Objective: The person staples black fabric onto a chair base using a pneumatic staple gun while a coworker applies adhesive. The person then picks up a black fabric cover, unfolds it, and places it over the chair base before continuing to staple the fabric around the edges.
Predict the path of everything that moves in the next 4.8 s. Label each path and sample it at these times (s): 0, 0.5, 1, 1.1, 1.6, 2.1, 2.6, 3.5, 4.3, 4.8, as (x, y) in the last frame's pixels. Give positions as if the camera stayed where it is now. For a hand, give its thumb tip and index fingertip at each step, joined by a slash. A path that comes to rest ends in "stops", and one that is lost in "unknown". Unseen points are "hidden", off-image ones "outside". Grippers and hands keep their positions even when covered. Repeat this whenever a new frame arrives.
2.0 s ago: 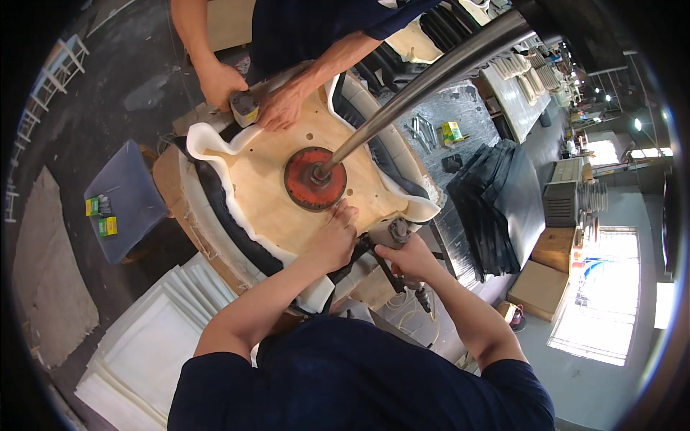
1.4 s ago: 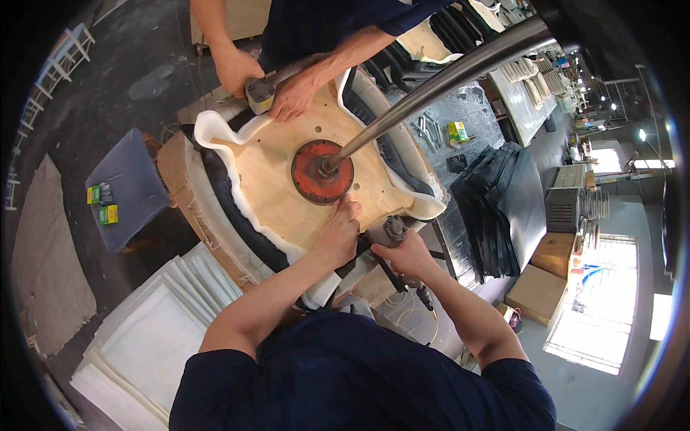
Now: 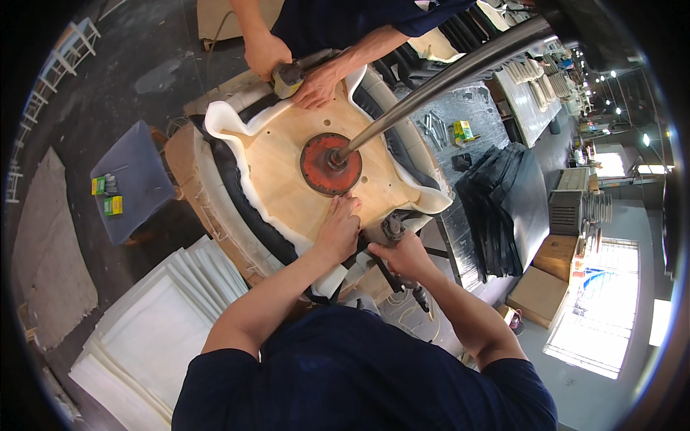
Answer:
grey pneumatic staple gun: (389, 235) (388, 242) (414, 266) (422, 271) (441, 250) (445, 194) (436, 182) (448, 181) stops
left hand: (358, 228)/(357, 227) (357, 229)/(357, 226) (352, 249)/(356, 234) (382, 289)/(383, 266) (379, 266)/(383, 235) (382, 254)/(372, 226) (377, 264)/(375, 226) (389, 248)/(387, 229) stops
right hand: (369, 248)/(382, 249) (370, 253)/(378, 253) (401, 267)/(403, 268) (412, 271)/(412, 271) (435, 248)/(436, 248) (438, 191)/(440, 191) (433, 176)/(433, 176) (412, 157)/(412, 147) (413, 159)/(412, 150) (419, 173)/(418, 162)

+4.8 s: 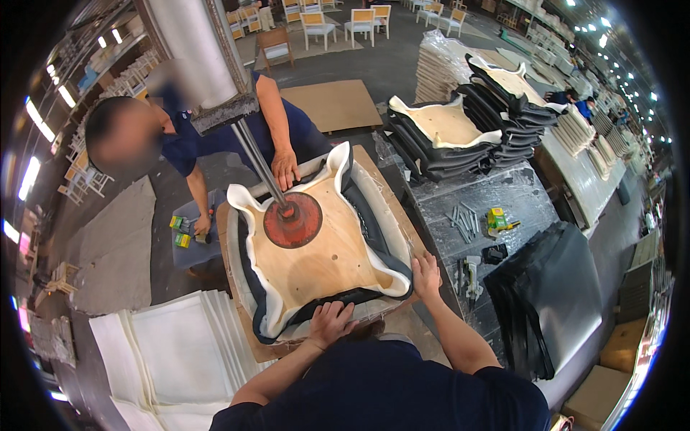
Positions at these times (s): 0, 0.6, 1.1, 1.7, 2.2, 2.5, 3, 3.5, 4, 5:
black leather cover sheet: (558, 293) (558, 293) (558, 293) (558, 293) (558, 293) (558, 293) (558, 293) (558, 301) (555, 305) (541, 318)
left hand: (357, 320)/(354, 303) (350, 323)/(349, 304) (362, 322)/(362, 300) (387, 302)/(398, 279) (397, 291)/(409, 268) (402, 289)/(414, 267) (400, 288)/(411, 266) (399, 292)/(408, 273) (481, 317)/(479, 311) (524, 279)/(523, 277)
right hand: (412, 259)/(416, 250) (435, 307)/(443, 298) (513, 321)/(524, 311) (523, 308)/(531, 302) (531, 338)/(529, 341) (537, 338)/(535, 343) (540, 345)/(538, 349) (543, 349)/(539, 351) (537, 363)/(534, 363) (502, 386)/(498, 387)

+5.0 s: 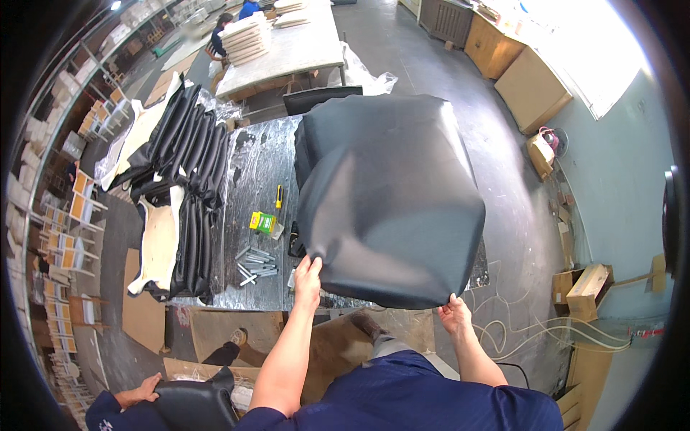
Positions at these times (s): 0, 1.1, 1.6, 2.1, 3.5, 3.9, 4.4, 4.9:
black leather cover sheet: (390, 221) (384, 235) (380, 217) (390, 251) (305, 338) (280, 375) (264, 408) (268, 417)
square seat mold on wooden board: (232, 393) (232, 393) (232, 393) (232, 393) outside outside outside outside
left hand: (319, 255)/(320, 247) (291, 261)/(286, 254) (360, 272)/(363, 277) (440, 307)/(435, 304) (291, 398)/(267, 396) (300, 408)/(277, 402) (312, 424)/(291, 426) (274, 428)/(260, 422)
right hand: (452, 289)/(452, 293) (446, 289)/(448, 292) (401, 316)/(418, 274) (445, 306)/(439, 292) (290, 317)/(290, 309) (251, 385)/(245, 382) (232, 418)/(226, 416) outside

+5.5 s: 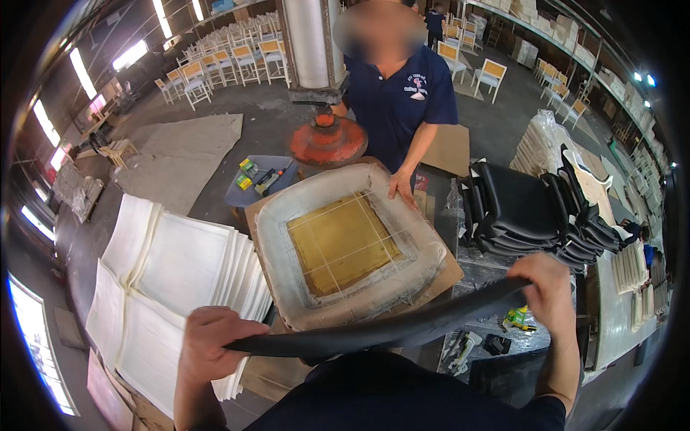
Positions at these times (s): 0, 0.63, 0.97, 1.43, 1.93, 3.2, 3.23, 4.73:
black leather cover sheet: (388, 332) (350, 255) (347, 248) (346, 255) (342, 244) (330, 238) (326, 238) (315, 244)
plywood seat with white foam: (151, 350) (151, 350) (151, 350) (151, 350) (151, 350) (128, 337) (127, 337) (118, 285)
left hand: (254, 341)/(265, 324) (268, 190)/(265, 185) (281, 168)/(276, 160) (260, 265)/(253, 265) (268, 268)/(269, 270) (191, 356)/(178, 341) (192, 355)/(179, 340) (84, 271)/(83, 270)
right hand: (522, 283)/(514, 272) (431, 191)/(433, 182) (416, 174)/(418, 163) (435, 277)/(445, 269) (436, 287)/(441, 286) (325, 306)/(333, 293) (324, 306)/(331, 293) (313, 315)/(318, 303)

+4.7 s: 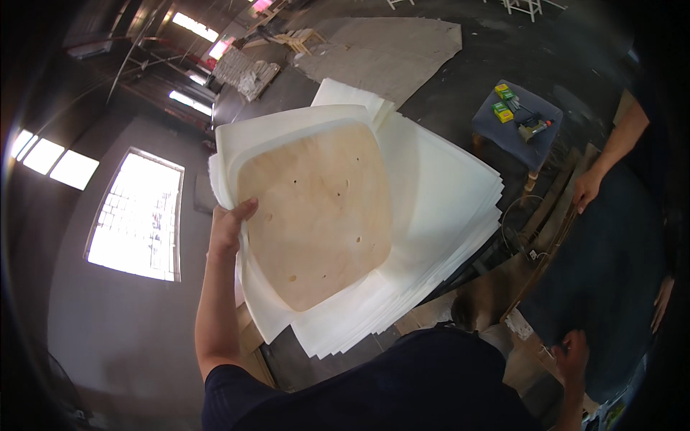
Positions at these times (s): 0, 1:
plywood seat with white foam: (313, 215) (360, 268)
left hand: (254, 199)/(252, 191) (284, 194)/(287, 147)
right hand: (554, 350)/(568, 343) (445, 321)/(438, 279)

